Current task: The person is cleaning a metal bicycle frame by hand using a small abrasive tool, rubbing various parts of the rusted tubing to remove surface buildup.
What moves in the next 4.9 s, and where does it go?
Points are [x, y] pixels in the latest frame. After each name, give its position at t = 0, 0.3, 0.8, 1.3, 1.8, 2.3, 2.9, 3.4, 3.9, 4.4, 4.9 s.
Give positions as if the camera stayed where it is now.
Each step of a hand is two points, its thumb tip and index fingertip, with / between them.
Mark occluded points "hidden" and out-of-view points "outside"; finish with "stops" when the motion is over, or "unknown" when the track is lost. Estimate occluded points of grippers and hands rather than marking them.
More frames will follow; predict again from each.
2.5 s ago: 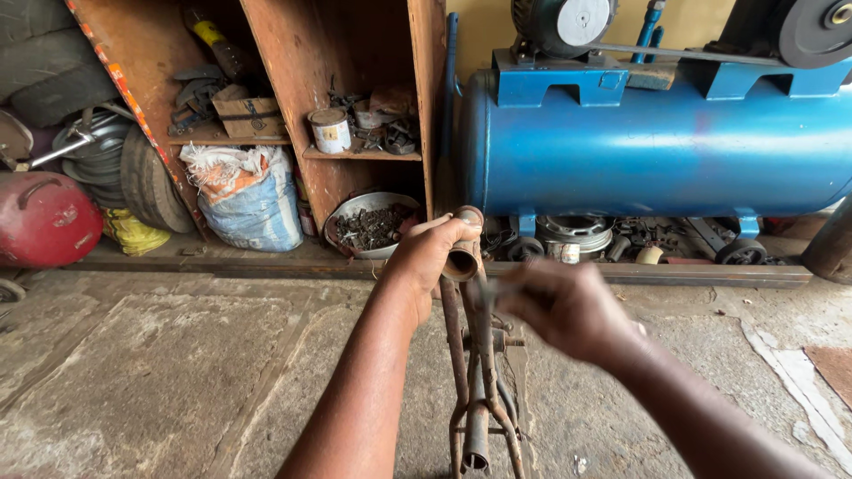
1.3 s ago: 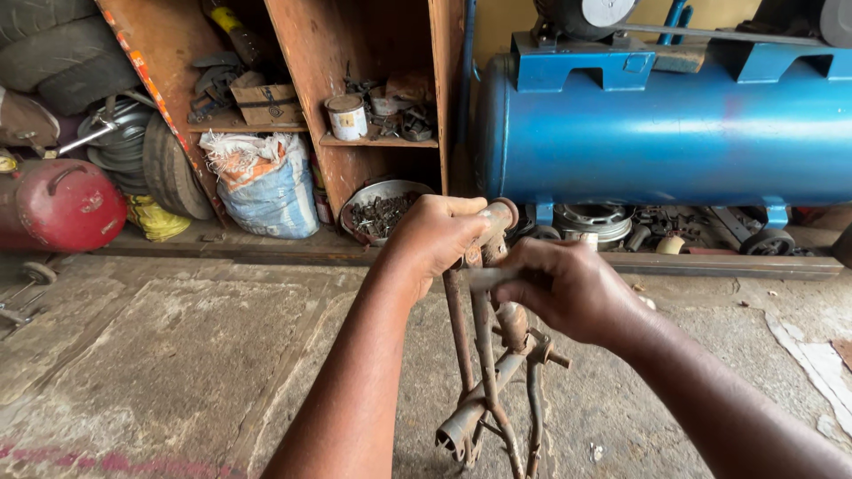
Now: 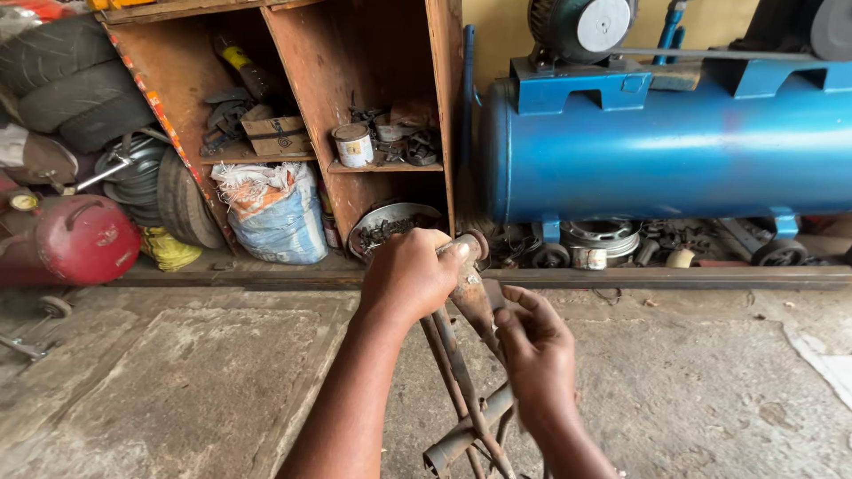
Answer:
rusty bicycle frame: [477, 359] [464, 360] [462, 363] [472, 375] [517, 362] [526, 364] [513, 362] [513, 360] [508, 350] stops
long flat metal scraper: [498, 301] [490, 303] [491, 299] [526, 316] [617, 287] [639, 332] [628, 344] [618, 346] [588, 313] [588, 324] [577, 318]
left hand: [464, 247]/[453, 266] [468, 247]/[455, 266] [467, 248]/[455, 265] [472, 254]/[464, 266] [515, 251]/[500, 272] [525, 249]/[514, 267] [530, 236]/[516, 266] [525, 229]/[521, 254] [486, 254]/[487, 241] [496, 248]/[487, 225] [484, 250]/[474, 224]
right hand: [504, 314]/[501, 296] [492, 314]/[488, 302] [492, 305]/[490, 298] [489, 300]/[487, 299] [523, 297]/[522, 295] [554, 340]/[548, 334] [559, 339]/[555, 339] [545, 338]/[546, 342] [552, 314]/[546, 312] [526, 314]/[517, 318] [518, 319]/[511, 323]

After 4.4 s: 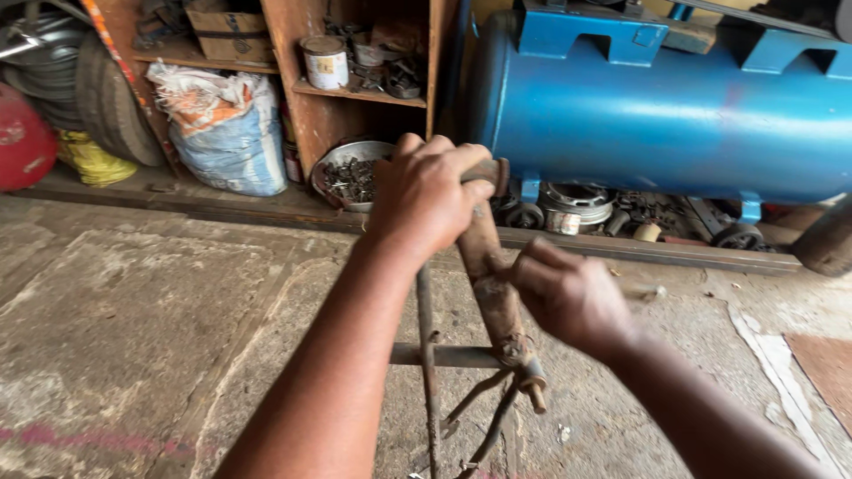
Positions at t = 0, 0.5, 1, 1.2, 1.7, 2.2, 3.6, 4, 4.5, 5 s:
rusty bicycle frame: [495, 303] [489, 302] [484, 300] [486, 301] [480, 308] [465, 324] [445, 321] [440, 318] stops
long flat metal scraper: [579, 285] [568, 277] [556, 293] [560, 289] [553, 275] [529, 273] [536, 327] [543, 336] [554, 332] [541, 328]
left hand: [491, 188]/[483, 160] [476, 189]/[467, 158] [472, 186]/[461, 156] [471, 187]/[461, 155] [490, 214]/[457, 163] [482, 193]/[456, 184] [455, 184]/[417, 178] [440, 179]/[412, 178] [432, 176]/[401, 178] [433, 176]/[405, 175]
right hand: [512, 268]/[501, 271] [502, 272]/[493, 276] [492, 278]/[478, 287] [496, 270]/[487, 277] [496, 269]/[495, 277] [493, 278]/[495, 276] [493, 326]/[491, 331] [489, 338]/[490, 345] stops

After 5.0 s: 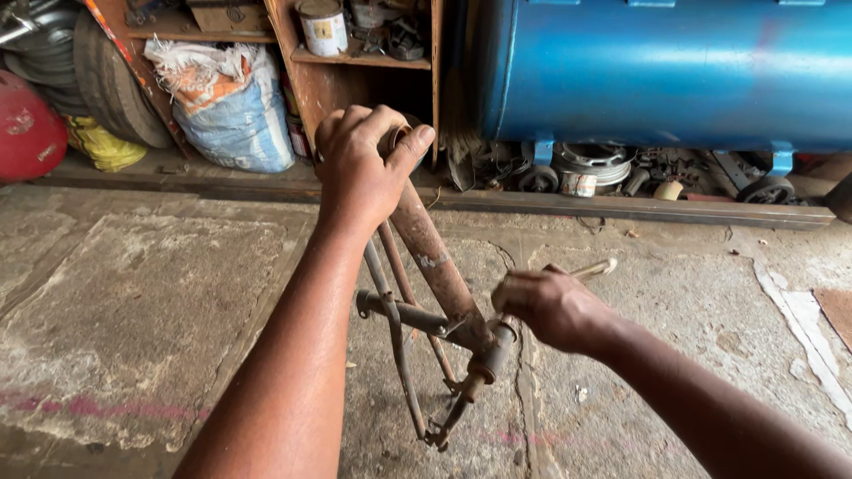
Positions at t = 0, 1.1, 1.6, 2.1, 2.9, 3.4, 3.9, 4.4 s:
rusty bicycle frame: [443, 282] [450, 286] [475, 261] [411, 291] [415, 295] [408, 316] [402, 331] [400, 331]
long flat metal scraper: [552, 290] [547, 288] [564, 278] [551, 224] [480, 369] [444, 391] [430, 407] [428, 393]
left hand: [432, 134]/[403, 136] [467, 150]/[422, 148] [471, 122]/[435, 157] [376, 208]/[340, 170] [390, 258]/[347, 234] [362, 318]/[357, 328] [362, 374]/[360, 372] [358, 366]/[357, 366]
right hand: [498, 299]/[502, 314] [519, 254]/[521, 250] [534, 234]/[535, 231] [545, 161]/[543, 164] [478, 313]/[477, 312] [416, 361]/[416, 361] [404, 396]/[409, 384] [406, 382]/[406, 380]

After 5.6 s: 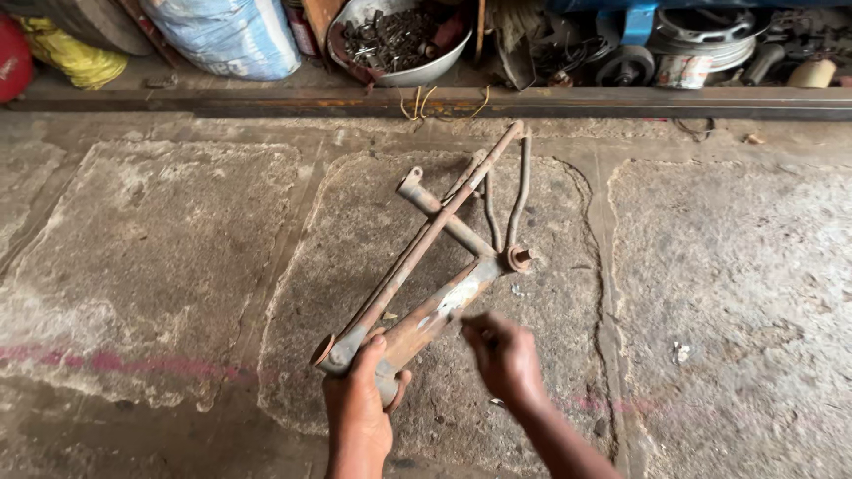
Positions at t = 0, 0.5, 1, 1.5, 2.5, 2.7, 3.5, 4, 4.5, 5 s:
long flat metal scraper: [490, 346] [489, 337] [484, 339] [507, 318] [522, 310] [518, 305] [489, 316] [498, 328] [495, 335] [450, 350]
right hand: [469, 326]/[465, 327] [470, 312]/[466, 319] [466, 316]/[464, 318] [480, 303]/[476, 308] [497, 287]/[491, 291] [495, 283]/[491, 286] [461, 302]/[457, 305] [474, 309]/[471, 310] [477, 309]/[470, 314] [438, 321]/[435, 325]

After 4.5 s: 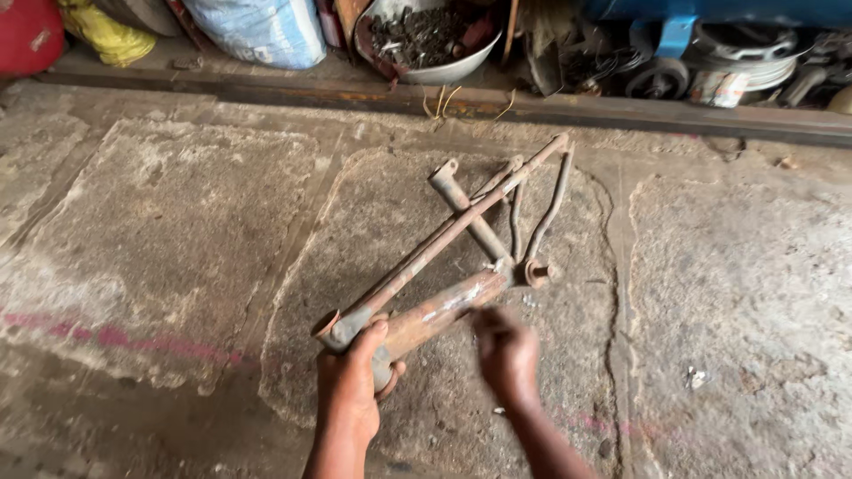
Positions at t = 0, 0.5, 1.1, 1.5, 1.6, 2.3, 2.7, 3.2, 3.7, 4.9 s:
rusty bicycle frame: [450, 279] [451, 275] [456, 275] [479, 276] [481, 278] [475, 278] [469, 275] [464, 278] [468, 274] [464, 282]
long flat metal scraper: [499, 339] [453, 351] [507, 331] [500, 341] [502, 341] [528, 335] [511, 338] [536, 333] [493, 367] [551, 340]
left hand: [382, 323]/[384, 318] [385, 320]/[386, 315] [393, 321]/[395, 317] [411, 331]/[405, 320] [410, 331]/[405, 320] [403, 325]/[400, 323] [397, 305]/[392, 299] [386, 310]/[383, 310] [379, 310]/[366, 306] [371, 326]/[375, 333]
right hand: [483, 312]/[476, 315] [443, 321]/[439, 325] [472, 308]/[467, 310] [482, 317]/[477, 320] [479, 318]/[475, 319] [500, 316]/[493, 315] [495, 316]/[489, 319] [508, 311]/[501, 315] [472, 319]/[471, 329] [535, 292]/[525, 307]

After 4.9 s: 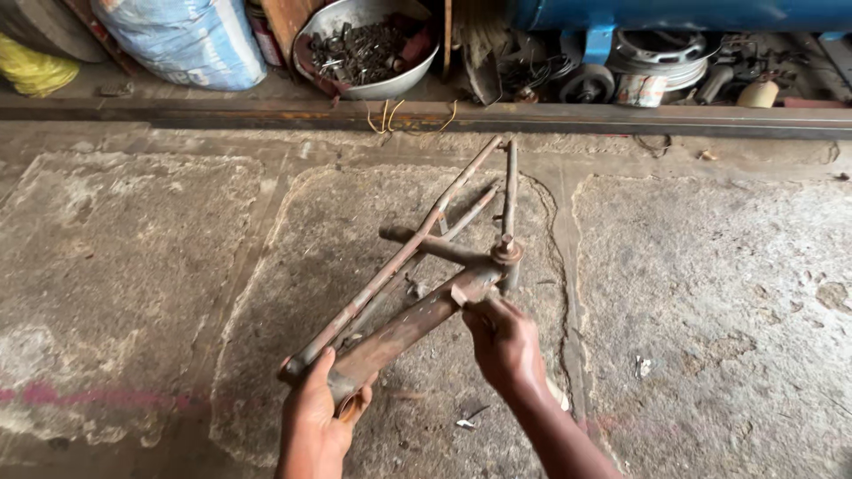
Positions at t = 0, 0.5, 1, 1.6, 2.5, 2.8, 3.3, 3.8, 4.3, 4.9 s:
rusty bicycle frame: [423, 295] [421, 299] [418, 305] [421, 307] [451, 289] [445, 292] [450, 281] [470, 301] [468, 283] [470, 279]
long flat metal scraper: [510, 346] [519, 348] [509, 332] [527, 335] [479, 344] [446, 394] [514, 346] [578, 330] [465, 363] [463, 349]
left hand: [330, 349]/[336, 356] [325, 344]/[313, 345] [328, 370]/[349, 380] [332, 370]/[351, 377] [382, 324]/[378, 333] [365, 326]/[377, 325] [378, 329]/[377, 319] [423, 352]/[405, 318] [393, 322]/[392, 310] [347, 308]/[380, 319]
right hand: [491, 299]/[483, 316] [494, 300]/[490, 317] [484, 302]/[479, 308] [491, 300]/[489, 300] [458, 314]/[458, 303] [416, 352]/[415, 348] [443, 312]/[442, 323] [476, 304]/[485, 319] [449, 322]/[445, 335] [444, 304]/[436, 312]

